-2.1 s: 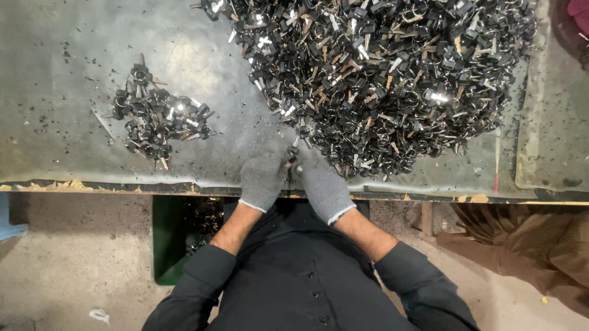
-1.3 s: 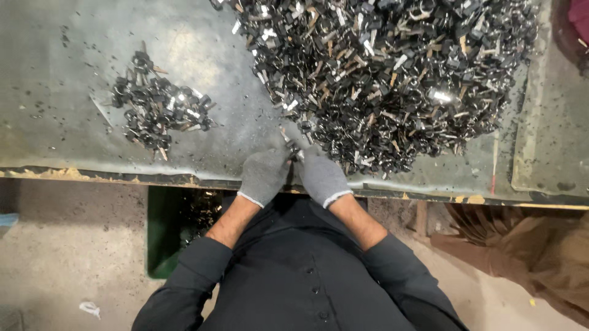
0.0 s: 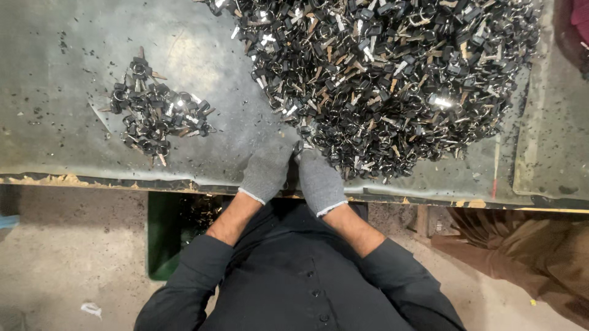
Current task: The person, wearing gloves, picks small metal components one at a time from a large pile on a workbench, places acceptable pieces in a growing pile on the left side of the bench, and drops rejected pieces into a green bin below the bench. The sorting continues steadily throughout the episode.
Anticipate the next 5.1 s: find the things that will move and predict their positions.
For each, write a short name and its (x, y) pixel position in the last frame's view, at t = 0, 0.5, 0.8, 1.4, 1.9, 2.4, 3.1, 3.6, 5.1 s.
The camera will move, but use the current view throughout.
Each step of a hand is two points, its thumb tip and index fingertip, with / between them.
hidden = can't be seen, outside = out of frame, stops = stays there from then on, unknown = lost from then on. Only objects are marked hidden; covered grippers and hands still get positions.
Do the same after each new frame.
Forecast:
black-headed keys on a ring: (297, 149) (298, 148) (297, 149) (293, 142) (291, 143) (291, 149) (273, 137) (209, 111) (209, 111)
left hand: (288, 156)/(295, 140) (292, 156)/(301, 137) (289, 153)/(298, 132) (283, 150)/(293, 136) (286, 154)/(290, 136) (288, 161)/(286, 159) (278, 138)/(276, 138) (290, 159)/(293, 141) (289, 155)/(290, 145)
right hand: (300, 161)/(308, 158) (302, 159)/(308, 156) (303, 157)/(310, 140) (295, 160)/(302, 141) (285, 161)/(293, 157) (298, 161)/(302, 141) (291, 160)/(305, 158) (299, 171)/(307, 141) (295, 152)/(302, 149)

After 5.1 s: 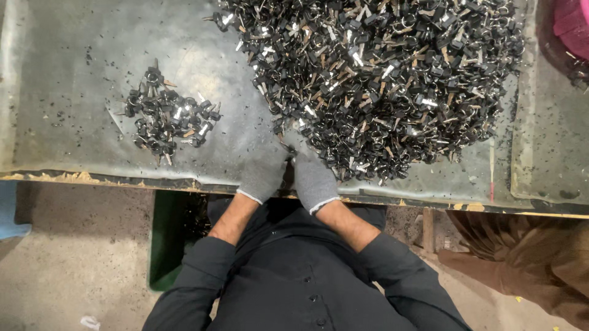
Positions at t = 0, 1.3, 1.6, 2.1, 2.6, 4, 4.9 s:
black-headed keys on a ring: (290, 152) (293, 154) (295, 163) (298, 162) (294, 154) (290, 153) (293, 167)
left hand: (289, 160)/(290, 150) (288, 165)/(291, 150) (289, 165)/(291, 158) (301, 160)/(297, 156) (287, 164)/(291, 151) (289, 163)/(294, 147) (287, 173)/(286, 172)
right hand: (294, 157)/(302, 155) (300, 171)/(305, 143) (303, 176)/(307, 168) (297, 194)/(301, 184) (296, 177)/(308, 145) (301, 171)/(303, 148) (296, 180)/(306, 173)

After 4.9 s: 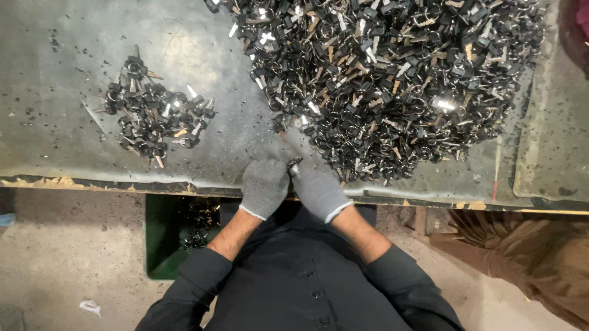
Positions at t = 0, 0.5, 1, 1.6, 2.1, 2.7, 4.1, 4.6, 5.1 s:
black-headed keys on a ring: (294, 164) (247, 153) (194, 141) stops
black-headed keys on a ring: (280, 124) (280, 124) (294, 149) (296, 144) (293, 145) (289, 150) (296, 146) (292, 146) (290, 146)
left hand: (287, 169)/(286, 168) (269, 142)/(257, 145) (285, 159)/(286, 145) (289, 156)/(293, 138) (286, 157)/(293, 139) (287, 162)/(284, 148) (283, 154)/(289, 143) (281, 151)/(288, 137) (277, 148)/(291, 128)
right hand: (295, 174)/(306, 167) (296, 170)/(301, 145) (293, 170)/(301, 156) (302, 165)/(306, 152) (295, 162)/(302, 157) (299, 167)/(310, 160) (304, 167)/(306, 162) (292, 158)/(291, 145) (290, 157)/(295, 141)

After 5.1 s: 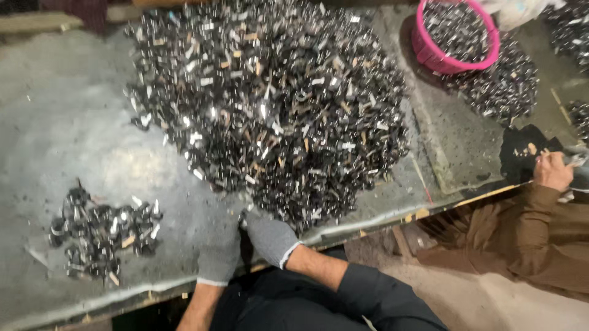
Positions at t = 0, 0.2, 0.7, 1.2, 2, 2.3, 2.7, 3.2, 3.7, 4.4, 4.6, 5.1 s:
black-headed keys on a ring: (244, 219) (246, 218) (247, 220) (248, 219) (252, 227) (170, 227) (157, 224) (157, 224) (157, 224) (157, 224) (157, 224) hidden
black-headed keys on a ring: hidden hidden hidden hidden hidden hidden (258, 216) (249, 216) (250, 216) (253, 220) (252, 218) (244, 234)
left hand: (233, 224)/(240, 202) (241, 227)/(242, 206) (239, 230)/(237, 210) (237, 234)/(240, 215) (245, 233)/(241, 237) (242, 213)/(238, 199) (255, 224)/(252, 208) (247, 226)/(246, 207) (248, 223)/(247, 205) (247, 230)/(246, 220) (246, 234)/(245, 232) (246, 236)/(246, 222)
right hand: (249, 229)/(250, 212) (248, 226)/(252, 221) (261, 228)/(259, 203) (241, 248)/(245, 244) (257, 234)/(264, 225) (259, 239)/(260, 222) (264, 229)/(272, 217) (258, 225)/(259, 215) (254, 229)/(261, 223) (266, 233)/(265, 216) (256, 237)/(263, 227) (252, 246)/(243, 216)

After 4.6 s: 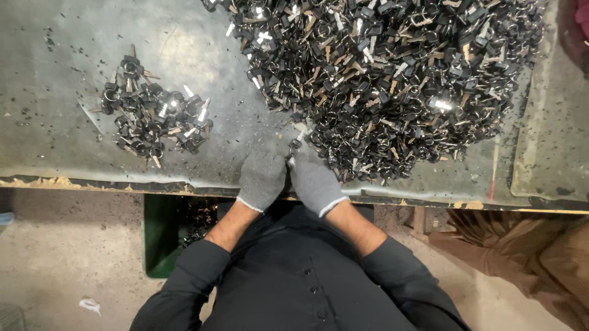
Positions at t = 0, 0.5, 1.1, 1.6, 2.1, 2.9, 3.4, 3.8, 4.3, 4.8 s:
black-headed keys on a ring: (294, 147) (284, 161) (290, 146) (287, 145) (290, 146) (286, 145) (291, 147) (291, 145) (285, 150) (284, 146)
left hand: (284, 161)/(284, 159) (285, 164)/(289, 150) (286, 155)/(286, 142) (284, 157)/(284, 150) (288, 156)/(287, 142) (277, 161)/(289, 142) (284, 160)/(278, 151) (282, 161)/(284, 153) (280, 159)/(278, 154) (280, 157)/(278, 157)
right hand: (292, 167)/(301, 160) (288, 175)/(289, 143) (292, 166)/(300, 151) (288, 167)/(298, 139) (298, 169)/(306, 153) (289, 165)/(298, 160) (301, 168)/(302, 141) (288, 170)/(293, 145) (303, 169)/(296, 130) (300, 164)/(302, 156)

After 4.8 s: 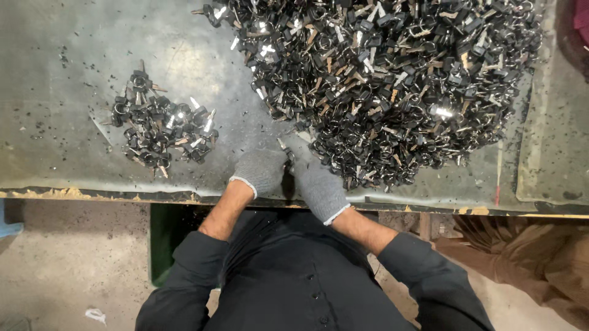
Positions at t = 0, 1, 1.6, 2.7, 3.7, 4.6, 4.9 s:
black-headed keys on a ring: (288, 154) (293, 154) (214, 104) stops
black-headed keys on a ring: hidden hidden (293, 150) (288, 151) (292, 153) (291, 164) (291, 163)
left hand: (283, 165)/(281, 165) (280, 164)/(287, 153) (308, 152)/(305, 149) (288, 157)/(293, 152) (291, 159)/(295, 143) (290, 164)/(280, 164) (287, 166)/(282, 163)
right hand: (304, 172)/(306, 163) (295, 168)/(299, 158) (304, 181)/(308, 154) (298, 167)/(302, 161) (294, 162)/(301, 153) (301, 176)/(305, 169) (286, 175)/(287, 172)

